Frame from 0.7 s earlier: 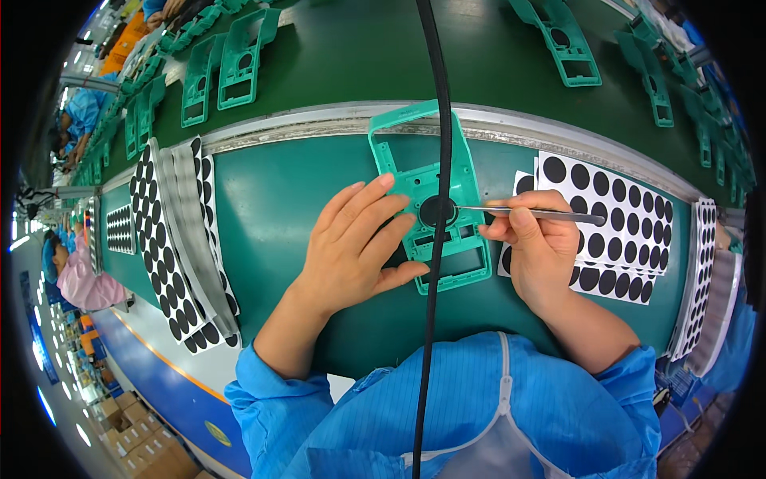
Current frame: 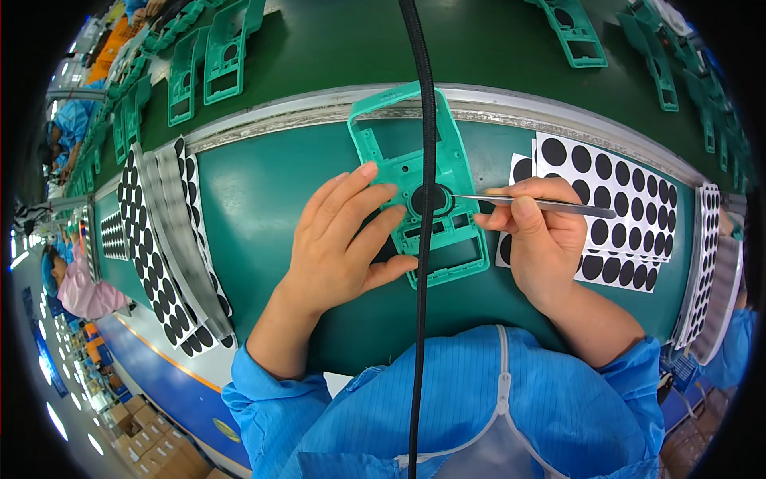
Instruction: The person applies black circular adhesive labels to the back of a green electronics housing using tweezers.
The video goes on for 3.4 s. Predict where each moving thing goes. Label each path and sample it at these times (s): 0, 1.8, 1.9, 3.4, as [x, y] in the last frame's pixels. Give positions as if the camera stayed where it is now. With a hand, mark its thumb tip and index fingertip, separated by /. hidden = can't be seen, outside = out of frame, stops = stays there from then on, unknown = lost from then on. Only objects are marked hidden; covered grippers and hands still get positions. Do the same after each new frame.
left hand: [419, 260]/[396, 210] [417, 260]/[404, 213] [416, 260]/[406, 214] [406, 244]/[433, 210]
right hand: [520, 199]/[513, 190] [511, 201]/[503, 193] [511, 201]/[503, 193] [495, 198]/[488, 191]

